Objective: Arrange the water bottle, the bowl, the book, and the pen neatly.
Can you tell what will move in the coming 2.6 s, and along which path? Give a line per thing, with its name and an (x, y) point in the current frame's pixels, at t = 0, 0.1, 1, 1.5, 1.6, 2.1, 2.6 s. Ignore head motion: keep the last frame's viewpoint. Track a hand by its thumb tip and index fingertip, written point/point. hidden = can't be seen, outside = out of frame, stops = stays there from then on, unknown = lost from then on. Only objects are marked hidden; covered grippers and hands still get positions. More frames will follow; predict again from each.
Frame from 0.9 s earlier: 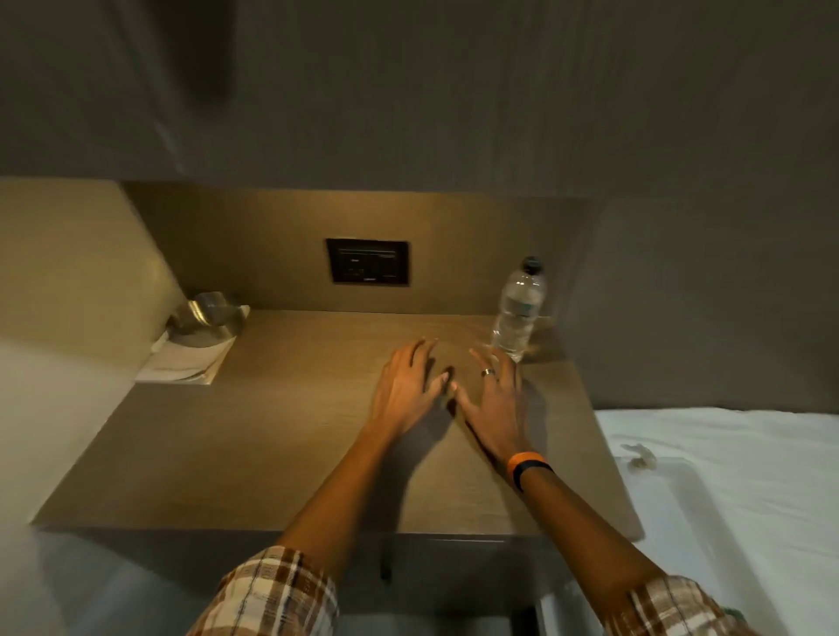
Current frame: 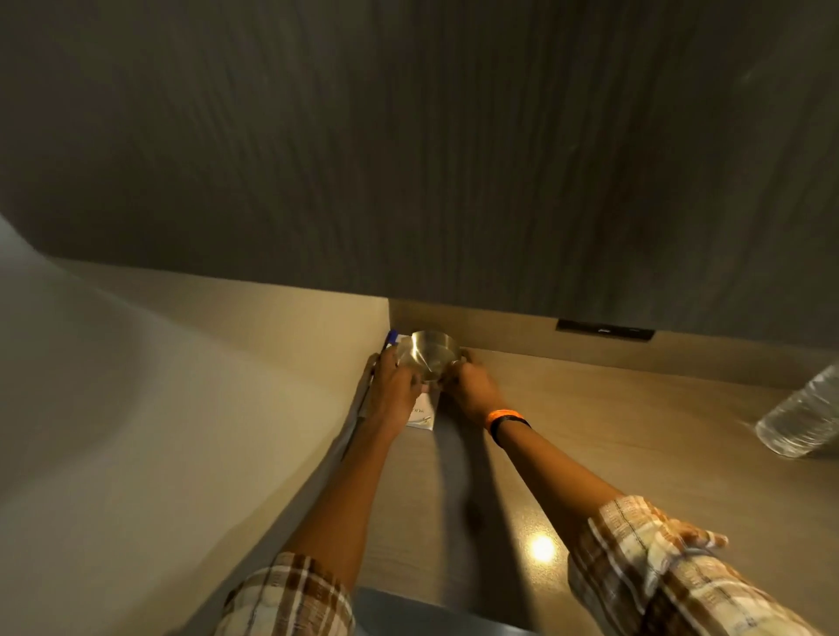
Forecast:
round steel bowl: (427, 355) (456, 367) (639, 404) (631, 403) stops
white pen with blue cap: (384, 351) (384, 351) (384, 351) (384, 351) (384, 351) (383, 358) (494, 397)
left hand: (432, 383)/(414, 355) (453, 400)/(441, 371) (651, 448)/(627, 388) (635, 447)/(601, 386) (569, 417)/(551, 373) (411, 383)/(400, 368) (504, 410)/(503, 389)
right hand: (449, 384)/(447, 379) (472, 396)/(471, 393) (637, 441)/(641, 440) (640, 441)/(642, 416) (596, 435)/(594, 413) (444, 403)/(446, 398) (502, 424)/(492, 405)

